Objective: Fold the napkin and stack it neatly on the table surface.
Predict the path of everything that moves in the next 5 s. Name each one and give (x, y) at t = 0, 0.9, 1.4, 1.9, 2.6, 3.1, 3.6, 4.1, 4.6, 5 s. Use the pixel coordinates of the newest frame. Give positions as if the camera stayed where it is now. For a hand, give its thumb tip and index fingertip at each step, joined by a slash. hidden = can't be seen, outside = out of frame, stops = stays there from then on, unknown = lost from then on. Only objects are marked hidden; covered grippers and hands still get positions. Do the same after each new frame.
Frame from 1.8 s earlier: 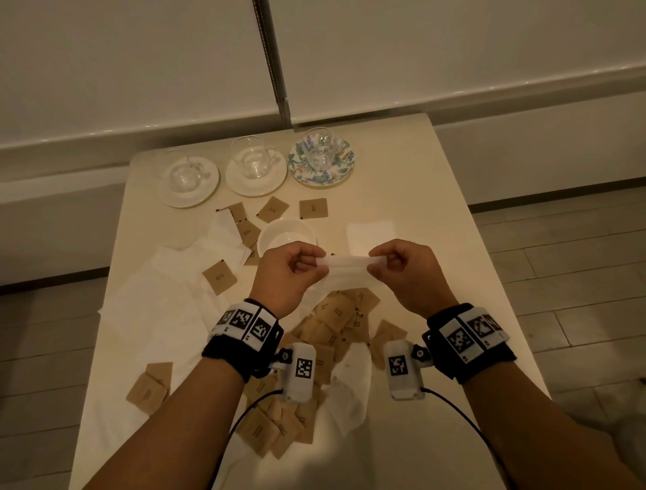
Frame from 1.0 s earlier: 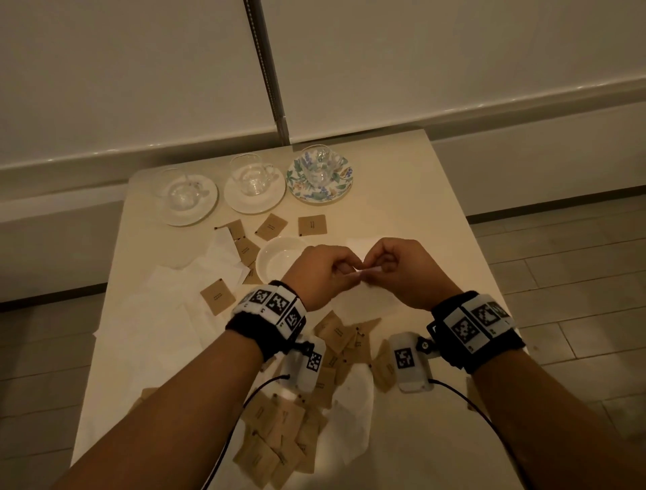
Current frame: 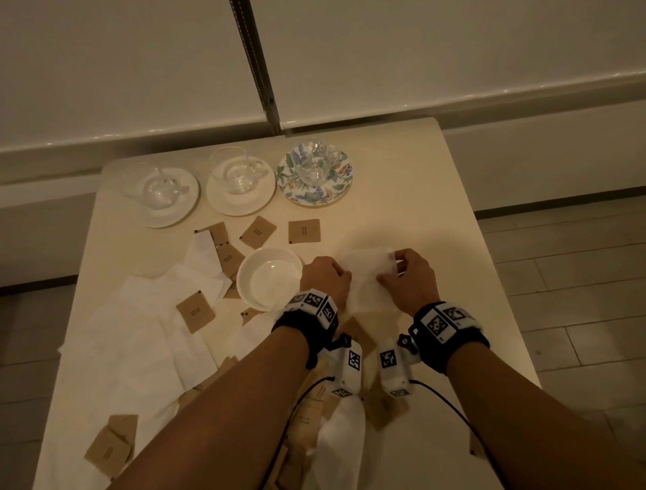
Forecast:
white paper napkin: (366, 281) (372, 281) (371, 277) (354, 280) (370, 298) stops
white paper napkin: (254, 334) (254, 334) (254, 334) (254, 334) (277, 336) (292, 323) (327, 297) (300, 316) (300, 323) (307, 310)
left hand: (348, 270)/(345, 280) (355, 294)/(357, 265) (358, 302)/(359, 264) (349, 297)/(355, 271) (259, 337)/(254, 318) (285, 333)/(283, 309) (299, 288)/(294, 294) (281, 290)/(268, 300) (289, 281)/(289, 273) (286, 280)/(296, 259)
right hand: (379, 274)/(388, 259) (384, 292)/(384, 265) (372, 304)/(366, 264) (365, 289)/(366, 261) (307, 322)/(321, 296) (300, 332)/(303, 326) (357, 280)/(374, 260) (336, 295)/(333, 294) (337, 305)/(334, 282) (355, 289)/(342, 273)

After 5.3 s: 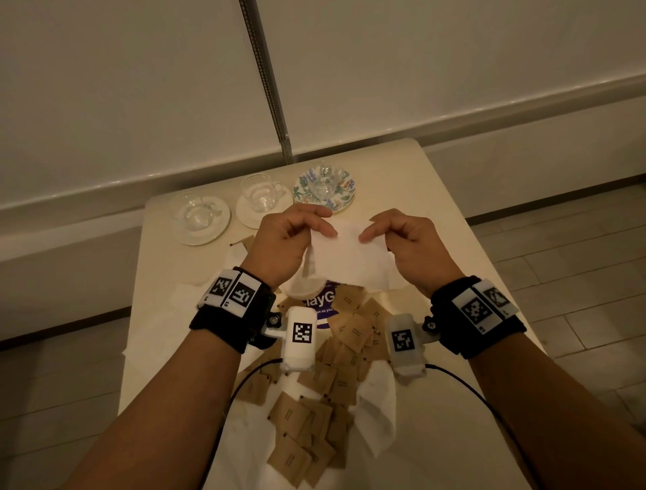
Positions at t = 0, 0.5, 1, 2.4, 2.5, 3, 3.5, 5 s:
white paper napkin: (348, 255) (338, 245) (345, 249) (379, 227) (388, 231) (396, 254) (384, 260) (386, 255)
left hand: (314, 237)/(333, 227) (303, 205)/(328, 210) (324, 230)/(336, 230) (371, 221)/(374, 199) (386, 219)/(384, 212) (372, 245)/(369, 251) (362, 254)/(357, 256) (382, 287)/(362, 249)
right hand: (382, 240)/(363, 239) (373, 225)/(360, 215) (382, 228)/(364, 214) (382, 211)/(383, 219) (380, 213)/(385, 222) (401, 251)/(406, 243) (392, 258)/(401, 251) (392, 259)/(400, 248)

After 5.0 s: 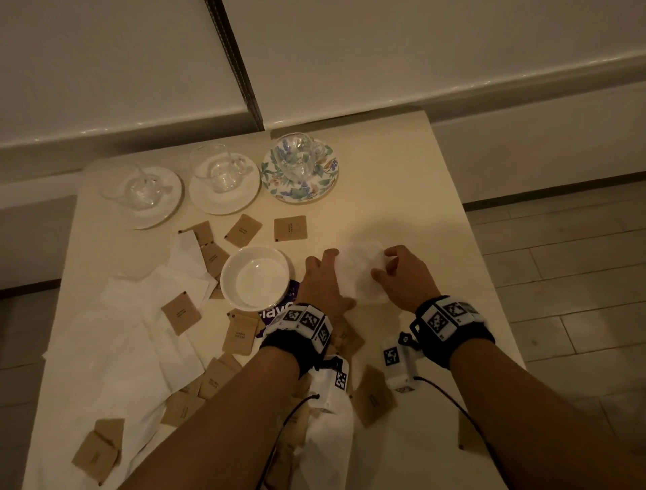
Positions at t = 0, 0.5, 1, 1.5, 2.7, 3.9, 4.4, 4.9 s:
white paper napkin: (360, 271) (357, 274) (347, 272) stops
white paper napkin: (328, 445) (328, 445) (328, 445) (323, 469) (305, 365) (283, 311) (284, 329) (277, 334)
left hand: (355, 302)/(337, 252) (346, 313)/(330, 266) (341, 407)/(346, 387) (338, 430)/(331, 425) (296, 345)/(299, 357) (247, 321)/(252, 319) (236, 304)/(250, 311) (246, 308)/(244, 283)
right hand: (372, 268)/(385, 253) (373, 277)/(385, 259) (342, 352)/(346, 357) (332, 434)/(339, 432) (318, 339)/(320, 326) (308, 337)/(304, 328) (329, 311)/(298, 329) (299, 312)/(298, 299)

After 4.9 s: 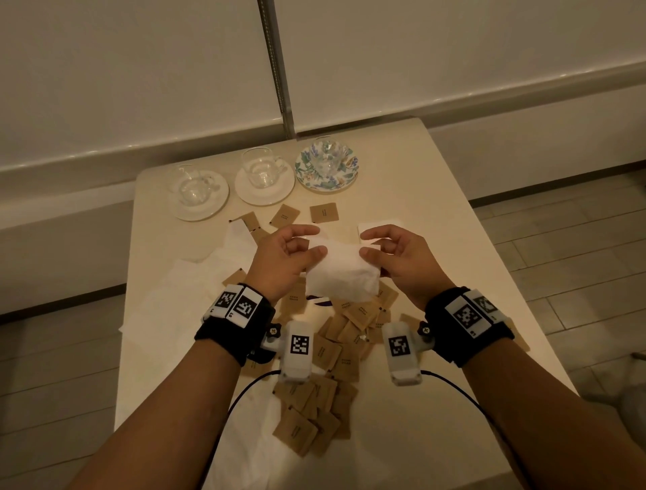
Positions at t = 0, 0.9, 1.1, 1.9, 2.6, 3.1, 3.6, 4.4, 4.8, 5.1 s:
white paper napkin: (343, 271) (339, 271) (339, 265) (334, 269) (385, 283) (397, 249) (386, 242) stops
left hand: (322, 249)/(318, 232) (328, 247)/(326, 238) (331, 250)/(333, 242) (333, 249)/(326, 261) (381, 275)/(387, 248) (379, 234)/(369, 238) (371, 224)/(364, 221) (369, 249)/(365, 230) (369, 242)/(362, 226) (372, 259)/(375, 240)
right hand: (363, 248)/(361, 239) (356, 250)/(353, 241) (350, 250)/(350, 239) (356, 264)/(359, 256) (385, 275)/(401, 273) (407, 242)/(410, 239) (393, 232)/(401, 227) (394, 238)/(396, 228) (391, 242)/(393, 225) (388, 254)/(384, 230)

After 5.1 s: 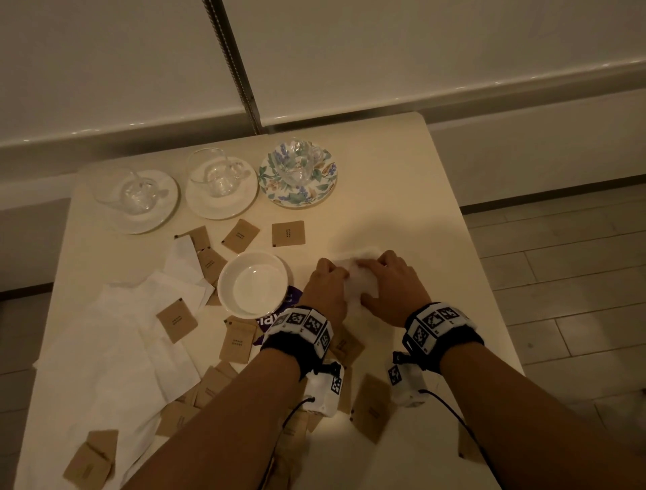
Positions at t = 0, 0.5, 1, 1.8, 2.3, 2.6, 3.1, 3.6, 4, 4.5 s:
white paper napkin: (135, 309) (135, 309) (135, 282) (189, 326) (238, 339) (277, 353) (294, 387) (281, 364) (279, 380) (289, 372)
left hand: (339, 299)/(346, 273) (335, 286)/(337, 266) (162, 298)/(145, 265) (173, 354)/(162, 353) (206, 376)/(213, 360) (255, 408)/(254, 340) (274, 380)/(272, 381) (255, 364)/(241, 356) (247, 381)/(248, 340) (238, 378)/(245, 369)
right hand: (358, 295)/(358, 261) (359, 275)/(368, 243) (209, 343)/(201, 326) (161, 371)/(183, 305) (226, 363)/(234, 344) (287, 367)/(285, 368) (300, 409)/(312, 359) (290, 379)/(274, 372) (293, 384)/(283, 373) (310, 381)/(298, 380)

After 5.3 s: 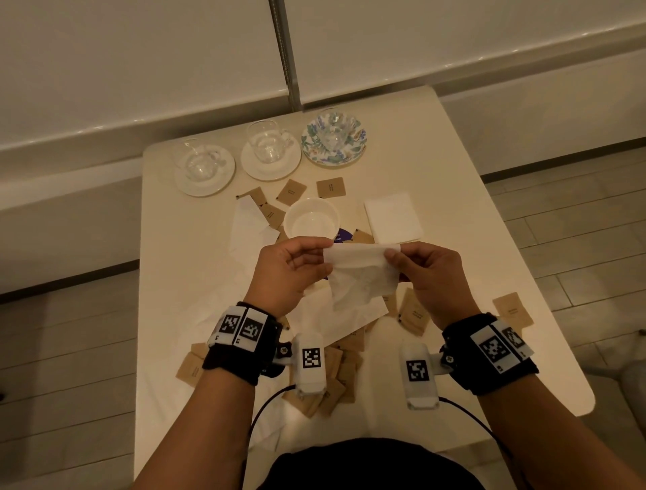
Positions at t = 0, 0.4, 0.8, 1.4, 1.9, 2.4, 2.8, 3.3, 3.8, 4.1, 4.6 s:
white paper napkin: (360, 271) (355, 264) (356, 271) (350, 277) (365, 274) (359, 283) (365, 269) (365, 256) (401, 229) (399, 222) (390, 219)
left hand: (330, 270)/(331, 244) (329, 259)/(327, 243) (337, 264)/(340, 257) (332, 262)/(338, 258) (344, 271)/(348, 264) (362, 260)/(364, 248) (341, 250)/(348, 236) (357, 236)/(355, 238) (378, 224)/(373, 233) (383, 211)/(379, 219) (374, 211)/(369, 214)
right hand: (389, 251)/(386, 253) (385, 252)/(394, 252) (352, 272)/(355, 257) (369, 268)/(367, 260) (368, 257)/(360, 256) (361, 261)/(354, 259) (371, 265)/(369, 260) (372, 269)/(371, 264) (412, 225)/(417, 230) (413, 216)/(419, 223) (402, 214)/(408, 216)

